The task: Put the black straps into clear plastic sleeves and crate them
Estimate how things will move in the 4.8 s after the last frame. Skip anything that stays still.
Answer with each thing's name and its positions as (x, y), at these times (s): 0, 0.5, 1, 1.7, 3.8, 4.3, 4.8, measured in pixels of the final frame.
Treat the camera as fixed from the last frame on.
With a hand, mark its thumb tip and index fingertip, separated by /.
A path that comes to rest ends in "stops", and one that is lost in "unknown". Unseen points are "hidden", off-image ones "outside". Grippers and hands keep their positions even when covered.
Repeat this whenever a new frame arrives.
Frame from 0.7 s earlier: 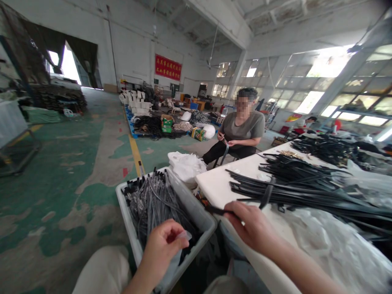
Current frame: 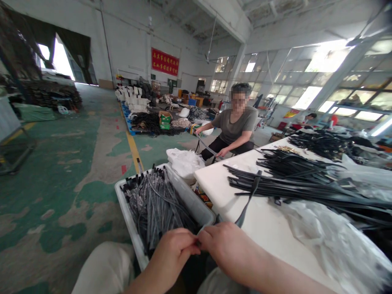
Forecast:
clear plastic sleeve: (161, 248) (153, 246) (134, 250) (191, 207) hidden hidden hidden
black strap: (241, 217) (238, 221) (190, 225) (198, 206) hidden hidden hidden
clear plastic sleeve: hidden hidden hidden hidden hidden (282, 224) (246, 236)
left hand: (192, 245)/(197, 257) (180, 243)/(185, 254) (185, 218)/(179, 236) (188, 188)/(194, 212) unknown
right hand: (208, 246)/(207, 250) (200, 253)/(205, 249) (193, 228)/(201, 230) (202, 213)/(208, 220) (284, 213)/(276, 207) (254, 242)/(256, 246) (250, 263)/(249, 263)

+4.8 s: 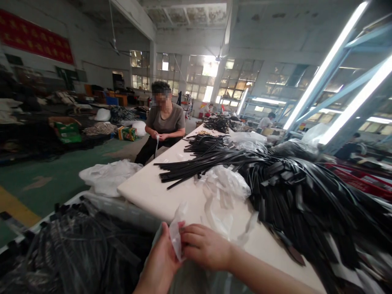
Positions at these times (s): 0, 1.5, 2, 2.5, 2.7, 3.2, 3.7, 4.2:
clear plastic sleeve: (176, 233) (115, 249) (148, 241) (134, 270) (141, 278) outside outside outside
black strap: hidden (203, 171) (200, 196) (197, 197) (190, 197) (193, 203) stops
left hand: (167, 224)/(184, 224) (111, 273)/(111, 256) outside/(155, 266) outside/(123, 293) (147, 255)/(138, 231) (128, 251)/(131, 261) (139, 260)/(130, 270) (136, 265)/(133, 264)
right hand: (183, 257)/(184, 256) (172, 185)/(170, 188) (140, 246)/(155, 241) (143, 241)/(142, 239) (141, 250)/(137, 238) (143, 234)/(151, 242) (146, 241)/(140, 250) (146, 246)/(142, 254)

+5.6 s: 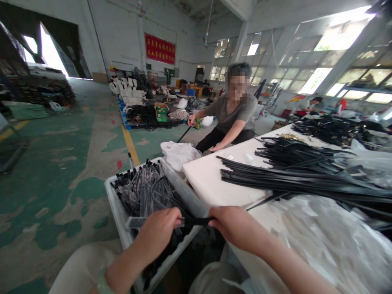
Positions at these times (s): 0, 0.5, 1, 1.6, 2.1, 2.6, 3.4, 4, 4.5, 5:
clear plastic sleeve: (140, 222) (160, 210) (166, 213) (190, 224) (192, 228) (195, 209) hidden hidden hidden hidden
black strap: (230, 216) (207, 208) (200, 209) (210, 217) (207, 224) (206, 211) hidden hidden hidden hidden
clear plastic sleeve: hidden hidden hidden hidden hidden hidden (211, 223) (202, 242) (182, 230) (164, 241)
left hand: (177, 220)/(178, 228) (170, 208)/(171, 215) (179, 207)/(180, 210) (200, 218)/(198, 220) (204, 222)/(203, 225) (202, 200)/(198, 207) (208, 228)/(208, 225) (198, 243)/(185, 256) (150, 242)/(144, 247) (127, 198)/(121, 206)
right hand: (211, 222)/(214, 226) (215, 212)/(219, 216) (223, 211)/(226, 221) (223, 218)/(224, 216) (219, 219)/(223, 227) (218, 212)/(210, 210) (259, 186)/(256, 184) (226, 257)/(219, 247) (231, 207)/(243, 214) (222, 272)/(223, 283)

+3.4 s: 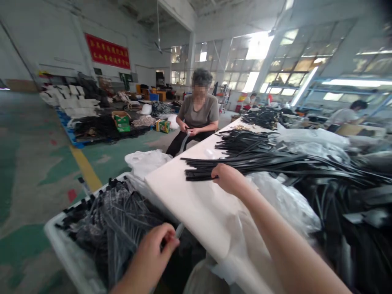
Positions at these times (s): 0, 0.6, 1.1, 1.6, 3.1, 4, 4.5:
clear plastic sleeve: (179, 232) (164, 261) (140, 257) (115, 283) outside (145, 257) (139, 253)
black strap: hidden hidden hidden hidden hidden (247, 172) (207, 195)
left hand: (176, 240)/(177, 236) (157, 265)/(149, 285) outside (57, 249)/(50, 263) (101, 247)/(94, 233) (155, 225)/(156, 226) (153, 242)/(154, 240)
right hand: (216, 181)/(214, 179) (187, 266)/(181, 258) (191, 210)/(202, 213) (182, 286)/outside (148, 238)/(146, 249) (209, 183)/(205, 180) (183, 220)/(177, 224)

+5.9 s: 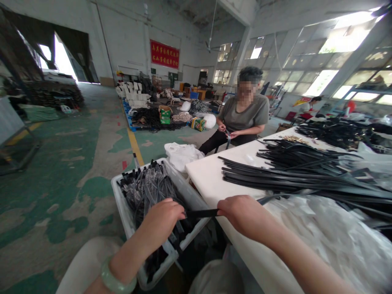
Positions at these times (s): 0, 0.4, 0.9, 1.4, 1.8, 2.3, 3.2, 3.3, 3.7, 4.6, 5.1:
clear plastic sleeve: (175, 225) (181, 218) (185, 221) (194, 223) (184, 213) (188, 227) (127, 148) (122, 204) hidden hidden hidden
black strap: (211, 213) (213, 213) (218, 212) (219, 213) (210, 206) (198, 223) (127, 148) (122, 204) hidden hidden hidden
clear plastic sleeve: hidden (151, 254) (158, 247) (177, 251) (171, 245) (172, 248) (58, 242) (72, 255) (129, 252) (162, 242) (172, 237)
black strap: hidden hidden hidden hidden hidden hidden hidden hidden hidden (302, 186) (269, 213)
left hand: (184, 215)/(184, 223) (189, 216)/(189, 226) (193, 215)/(192, 223) (205, 217)/(204, 224) (195, 205)/(194, 213) (215, 218)/(212, 227) (76, 197)/(103, 202) (93, 208)/(122, 210) (130, 208)/(157, 211) (180, 220)/(176, 226) (185, 226)/(179, 227)
right hand: (218, 213)/(222, 218) (230, 208)/(235, 219) (243, 202)/(246, 212) (236, 209)/(234, 214) (246, 201)/(247, 206) (209, 225)/(218, 215) (157, 167)/(161, 177) unknown

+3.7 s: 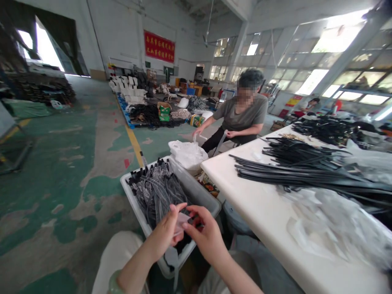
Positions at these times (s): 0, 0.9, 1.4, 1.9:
clear plastic sleeve: (175, 241) (203, 231) (211, 227) (213, 232)
black strap: hidden (313, 180) (297, 202) (298, 207)
left hand: (173, 203)/(187, 205) (216, 211)/(210, 217) (221, 217)/(215, 218) (223, 218)/(218, 217)
right hand: (187, 221)/(188, 214) (257, 176)/(255, 176) (248, 212)/(243, 216) (249, 212)/(247, 219)

